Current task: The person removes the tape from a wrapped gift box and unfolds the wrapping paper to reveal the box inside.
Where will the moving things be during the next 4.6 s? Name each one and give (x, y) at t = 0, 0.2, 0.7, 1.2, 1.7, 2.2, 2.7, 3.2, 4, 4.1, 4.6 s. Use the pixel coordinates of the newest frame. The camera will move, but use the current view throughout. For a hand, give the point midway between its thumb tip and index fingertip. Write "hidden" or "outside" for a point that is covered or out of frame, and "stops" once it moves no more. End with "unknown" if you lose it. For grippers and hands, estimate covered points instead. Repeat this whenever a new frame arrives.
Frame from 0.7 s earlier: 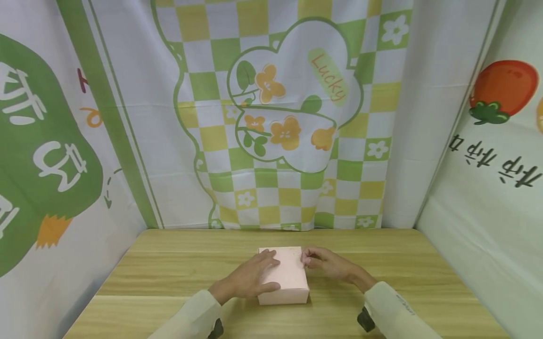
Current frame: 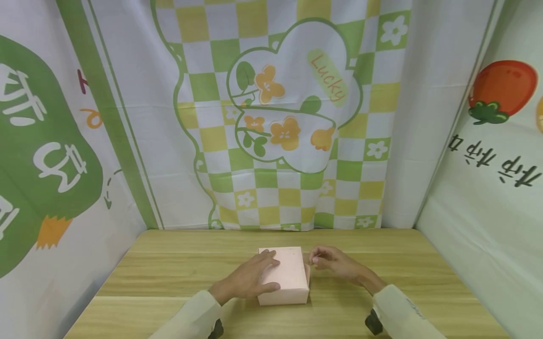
pink wrapped gift box: (283, 276) (282, 276) (283, 276) (283, 276) (286, 276) (288, 278) (286, 280) (286, 281) (289, 285) stops
right hand: (315, 259) (318, 256) (318, 258) (305, 271) (307, 267) (309, 263) (309, 261) stops

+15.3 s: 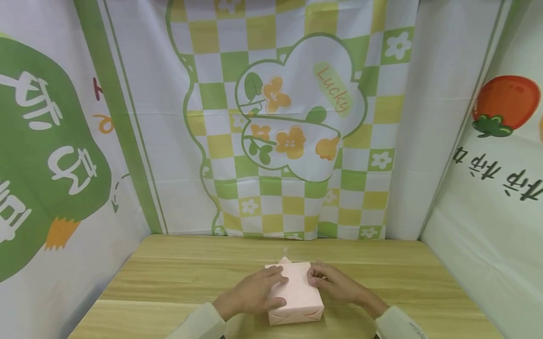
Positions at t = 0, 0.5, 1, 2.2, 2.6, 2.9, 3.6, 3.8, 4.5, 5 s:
right hand: (314, 281) (315, 281) (317, 280) (323, 279) (324, 278) (325, 277) (331, 262) (323, 264) (314, 276) (313, 274)

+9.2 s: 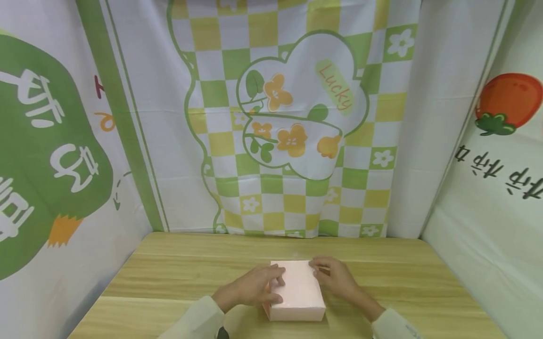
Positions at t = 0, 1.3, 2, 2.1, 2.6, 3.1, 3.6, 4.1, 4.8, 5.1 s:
right hand: (314, 267) (308, 281) stops

